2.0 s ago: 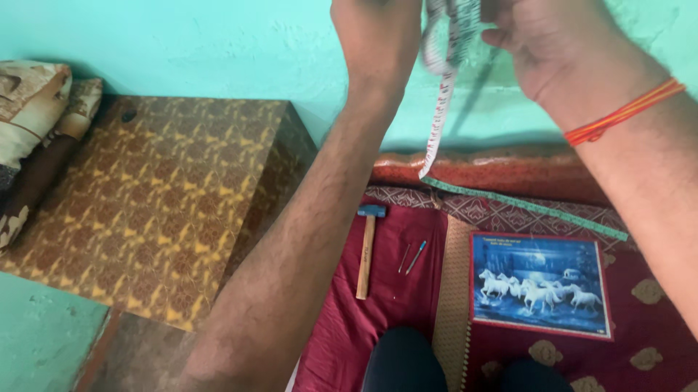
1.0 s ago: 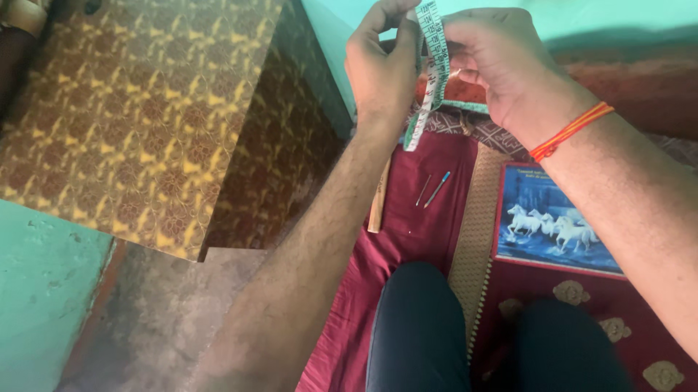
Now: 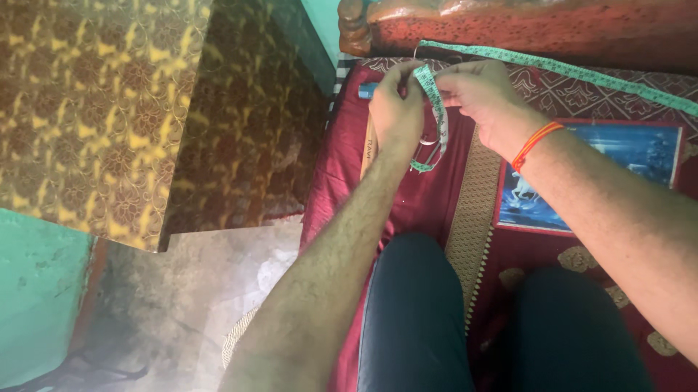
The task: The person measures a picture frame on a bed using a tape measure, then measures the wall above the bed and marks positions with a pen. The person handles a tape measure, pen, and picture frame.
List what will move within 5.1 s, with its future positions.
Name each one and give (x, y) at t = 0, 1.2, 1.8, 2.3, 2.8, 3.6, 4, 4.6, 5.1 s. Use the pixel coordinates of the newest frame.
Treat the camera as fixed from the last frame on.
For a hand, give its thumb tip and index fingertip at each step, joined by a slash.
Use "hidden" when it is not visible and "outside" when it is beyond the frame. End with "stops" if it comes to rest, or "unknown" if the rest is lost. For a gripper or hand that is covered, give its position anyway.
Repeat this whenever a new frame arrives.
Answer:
green and white tape measure: (441, 120) (463, 133) (474, 125) (475, 125) (481, 135) (507, 98) (538, 83) outside hidden
pen with blue cap: hidden hidden hidden (459, 130) (458, 97) outside outside hidden hidden
left hand: (415, 76)/(418, 64) (434, 102)/(434, 105) (453, 132)/(439, 124) (449, 132)/(442, 120) (460, 140)/(452, 137) outside outside unknown
right hand: (434, 81)/(432, 85) (450, 105)/(447, 105) (461, 102)/(459, 101) (462, 101)/(460, 102) (463, 106)/(462, 106) (493, 61)/(490, 63) (529, 8)/(526, 10) outside unknown

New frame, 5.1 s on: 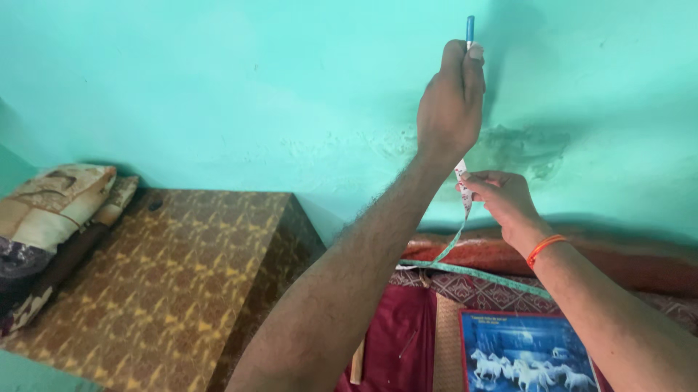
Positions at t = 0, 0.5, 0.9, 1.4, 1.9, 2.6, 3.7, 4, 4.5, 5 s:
green and white tape measure: (467, 209) (505, 132) (531, 82) (556, 26) outside outside outside outside outside outside
pen with blue cap: (469, 39) outside outside outside outside hidden outside hidden hidden hidden
left hand: (474, 49)/(472, 63) outside outside outside outside unknown
right hand: (465, 177)/(461, 182) (496, 110)/(491, 120) (518, 61)/(510, 74) (541, 15)/(529, 32) outside outside outside outside outside outside

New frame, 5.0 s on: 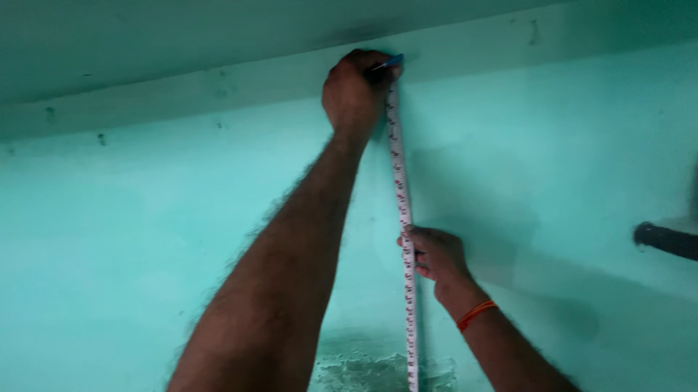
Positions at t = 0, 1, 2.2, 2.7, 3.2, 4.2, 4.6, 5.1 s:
pen with blue cap: (385, 64) (384, 70) (406, 99) (395, 107) (395, 106) (395, 104) (390, 99) (381, 77)
left hand: (398, 71)/(387, 62) (397, 77)/(388, 70) (381, 82)/(397, 57) (367, 89)/(384, 66) unknown

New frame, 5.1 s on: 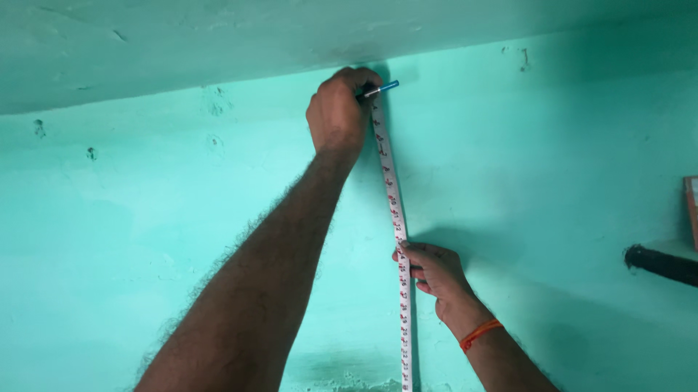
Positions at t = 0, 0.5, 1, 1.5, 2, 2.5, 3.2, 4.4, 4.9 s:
green and white tape measure: (402, 250) (405, 248) (407, 249) (404, 244) (402, 234) (394, 228) (392, 235) (394, 252) (396, 255)
pen with blue cap: (378, 90) (376, 80) (378, 81) (388, 81) (378, 75) (360, 79) (357, 82) (355, 74) (348, 76)
left hand: (372, 96)/(377, 82) (382, 87)/(383, 81) (390, 89)/(386, 78) (393, 94)/(390, 78) (391, 80)/(388, 69) (372, 82)/(367, 73) (370, 87)/(366, 78) (373, 83)/(363, 70) (373, 79)/(358, 78)

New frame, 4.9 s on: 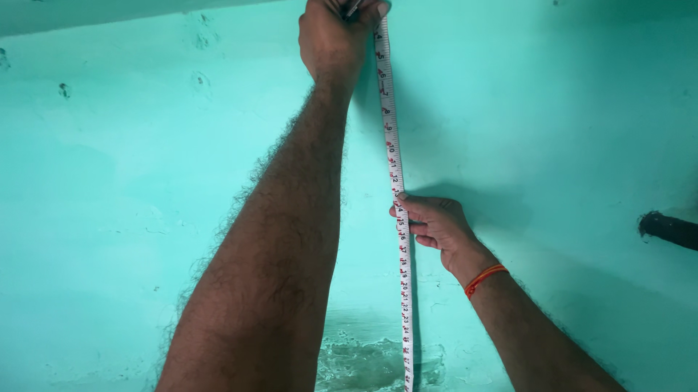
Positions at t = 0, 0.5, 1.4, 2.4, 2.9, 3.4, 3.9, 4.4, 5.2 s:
green and white tape measure: (400, 209) (401, 205) (395, 198) (415, 214) (421, 220) (424, 216) (433, 219) (434, 210) (429, 193)
pen with blue cap: (353, 8) (354, 5) outside hidden hidden (376, 28) (426, 20) outside outside
left hand: (382, 11)/(364, 11) (380, 9)/(366, 4) outside unknown
right hand: (401, 196)/(395, 207) (402, 195)/(397, 203) (397, 197)/(391, 205) (417, 200)/(413, 203) (422, 201)/(417, 204) (426, 201)/(420, 205) (433, 208)/(430, 212) (433, 201)/(431, 206) (427, 200)/(426, 203)

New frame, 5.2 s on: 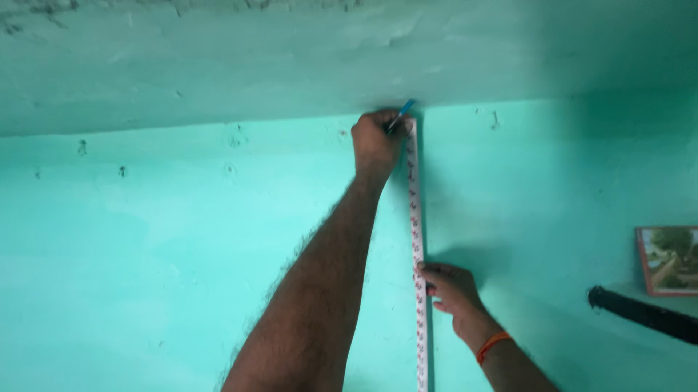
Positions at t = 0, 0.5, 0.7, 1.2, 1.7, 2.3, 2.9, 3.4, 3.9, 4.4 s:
green and white tape measure: (419, 264) (405, 257) (405, 256) (403, 249) (378, 257) (362, 264) (361, 266) (368, 272) stops
pen with blue cap: (399, 115) (382, 116) (382, 120) (378, 120) (339, 130) (328, 133) (352, 127) stops
left hand: (408, 124)/(405, 119) (395, 124)/(390, 123) (395, 125)/(390, 122) (392, 123)/(384, 118) (361, 133)/(350, 135) (349, 137)/(342, 132) (362, 132)/(357, 129) stops
right hand: (418, 268)/(418, 270) (407, 270)/(406, 275) (406, 269)/(405, 276) (405, 268)/(404, 273) (381, 276)/(380, 282) (365, 281)/(366, 288) (361, 279)/(362, 284) (369, 270)/(369, 276) stops

